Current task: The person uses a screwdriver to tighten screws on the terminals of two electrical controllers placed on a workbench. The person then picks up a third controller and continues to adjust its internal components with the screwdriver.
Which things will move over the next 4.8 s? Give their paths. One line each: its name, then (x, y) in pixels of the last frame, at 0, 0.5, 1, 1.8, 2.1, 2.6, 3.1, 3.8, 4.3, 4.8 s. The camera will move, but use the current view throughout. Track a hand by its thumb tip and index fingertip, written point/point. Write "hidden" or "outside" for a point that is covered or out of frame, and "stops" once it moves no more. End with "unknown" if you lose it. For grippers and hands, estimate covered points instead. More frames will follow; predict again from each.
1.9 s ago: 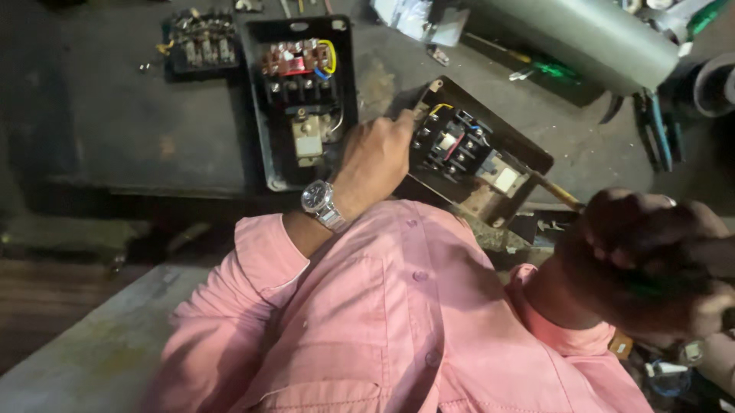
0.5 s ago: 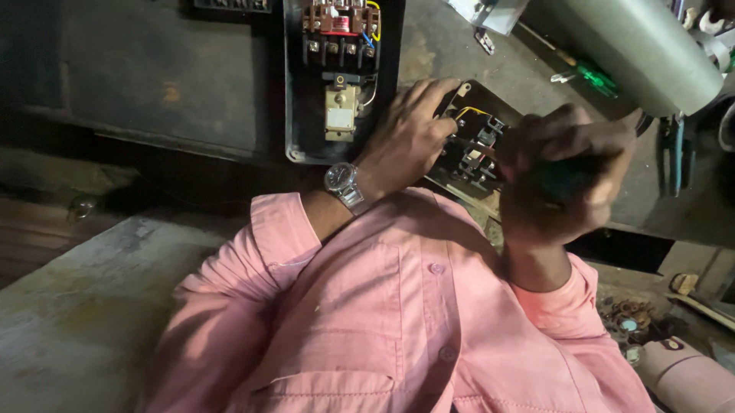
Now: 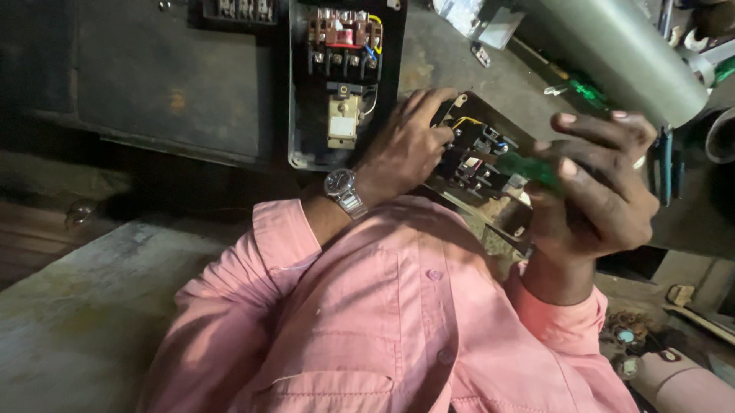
green-handled screwdriver: (517, 166) (537, 150) (558, 164) (559, 176) (548, 160) (540, 159) (526, 157) (543, 143) (557, 145) (559, 144)
rusty controller box with black contactor: (485, 166) (486, 162) (494, 158) (508, 162) (495, 163) (493, 165) (495, 165) (499, 160) stops
left hand: (441, 140)/(442, 141) (446, 149)/(452, 136) (449, 149)/(461, 131) (450, 150)/(462, 133) (448, 150)/(463, 134) (449, 151)/(457, 134) (448, 147)/(463, 129) (446, 136)/(468, 117) stops
right hand: (541, 186)/(562, 154) (530, 189)/(536, 163) (540, 197)/(555, 154) (534, 205)/(560, 165) (544, 195)/(548, 153) (559, 189)/(544, 157) (527, 158)/(551, 137) (537, 143)/(580, 124) (546, 141)/(610, 132) (569, 155)/(622, 126)

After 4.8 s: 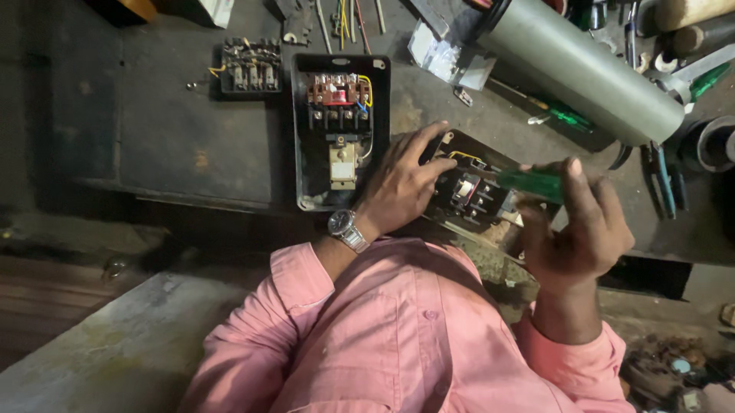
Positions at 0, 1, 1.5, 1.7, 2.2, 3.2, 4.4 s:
green-handled screwdriver: (517, 181) (492, 203) (483, 200) (482, 199) (504, 187) (494, 213) (513, 195)
rusty controller box with black contactor: (482, 195) (477, 212) (477, 210) (470, 208) (472, 191) (485, 188) (485, 189)
left hand: (431, 181)/(450, 159) (434, 186)/(439, 178) (431, 184)/(431, 180) (432, 182)/(436, 174) (429, 183)/(433, 169) (431, 195)/(429, 181) (436, 188)/(439, 174)
right hand: (530, 190)/(564, 164) (508, 222)/(500, 201) (514, 221)/(500, 205) (506, 212)/(493, 195) (507, 195)/(531, 176) (495, 226)/(518, 216) (505, 213)/(516, 194)

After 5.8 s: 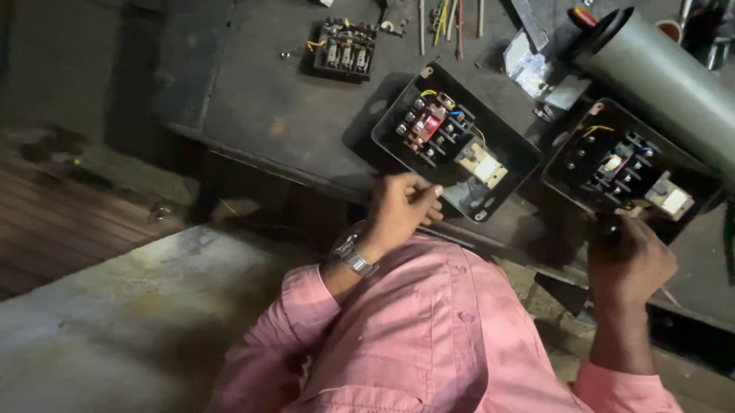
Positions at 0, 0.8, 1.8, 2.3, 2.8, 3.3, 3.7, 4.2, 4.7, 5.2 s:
green-handled screwdriver: (614, 235) (523, 240) (458, 207) (443, 186) (426, 187) (431, 189) (418, 182) (398, 184) (409, 181) (406, 186)
black controller box with red-labelled contactor: (456, 140) (455, 178) (456, 174) (457, 173) (457, 173) (455, 172) (455, 175) stops
left hand: (441, 189)/(435, 199) (383, 176)/(373, 185) (395, 191)/(393, 183) stops
right hand: (600, 225)/(609, 223) (494, 237)/(508, 222) (467, 217)/(511, 205) (466, 196)/(485, 162) (445, 187)/(450, 152) (485, 177)/(468, 178) (449, 175)/(444, 168) (423, 206)/(421, 189) (439, 199)/(428, 172) (428, 202)/(416, 175)

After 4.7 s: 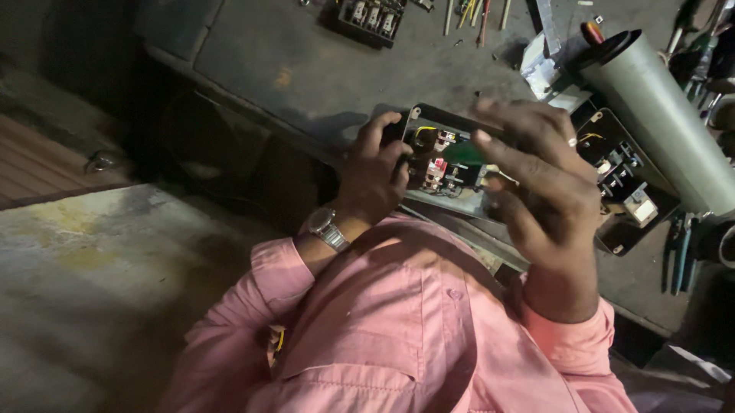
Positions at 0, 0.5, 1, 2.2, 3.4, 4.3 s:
green-handled screwdriver: (462, 153) (464, 156) (465, 150) (464, 153) (460, 162) (482, 139)
left hand: (405, 167)/(405, 153) (406, 166)/(406, 154) (404, 167)/(408, 157) (405, 167)/(410, 153) (404, 170)/(413, 154) (401, 168)/(422, 138)
right hand: (485, 176)/(492, 144) (478, 177)/(485, 143) (482, 165)/(486, 127) (482, 159)/(478, 138) (482, 173)/(470, 150) (485, 139)/(511, 109)

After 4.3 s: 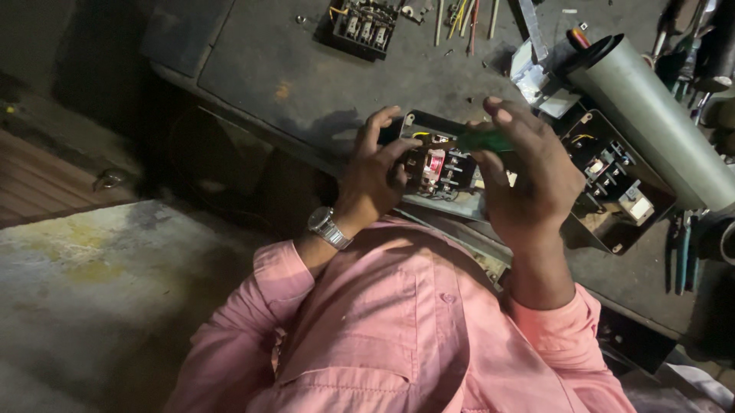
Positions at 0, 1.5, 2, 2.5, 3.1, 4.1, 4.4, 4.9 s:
green-handled screwdriver: (473, 141) (460, 156) (456, 152) (451, 150) (451, 155) (440, 162) (461, 163) (457, 191)
left hand: (397, 171)/(416, 141) (401, 170)/(408, 145) (402, 170)/(409, 145) (398, 175)/(411, 152) (397, 173)/(410, 138) (415, 197)/(412, 156) (413, 198)/(408, 143) (406, 195)/(394, 172)
right hand: (476, 140)/(500, 111) (458, 170)/(476, 148) (477, 164)/(473, 137) (469, 153)/(471, 134) (461, 162)/(467, 145) (457, 165)/(461, 158) (466, 162)/(497, 147) (465, 200)/(494, 187)

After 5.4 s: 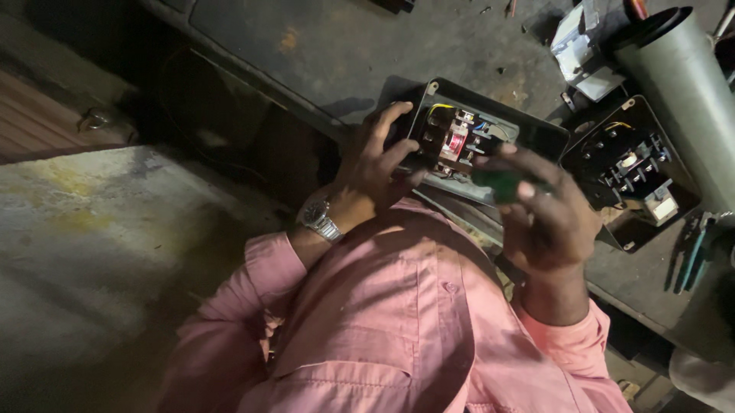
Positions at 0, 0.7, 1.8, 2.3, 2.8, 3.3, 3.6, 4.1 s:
green-handled screwdriver: (489, 180) (470, 176) (469, 174) (473, 175) (470, 176) (468, 175) (472, 177) (499, 189)
left hand: (424, 174)/(414, 150) (429, 174)/(414, 147) (428, 173)/(418, 147) (428, 172)/(419, 148) (427, 175)/(417, 153) (427, 174)/(415, 156) (427, 175)/(417, 157) (424, 179)/(429, 158)
right hand: (498, 198)/(522, 178) (495, 196)/(485, 188) (486, 201)/(492, 186) (489, 204)/(499, 192) (488, 207)/(498, 193) (500, 187)/(495, 187) (479, 204)/(471, 192) (483, 252)/(475, 227)

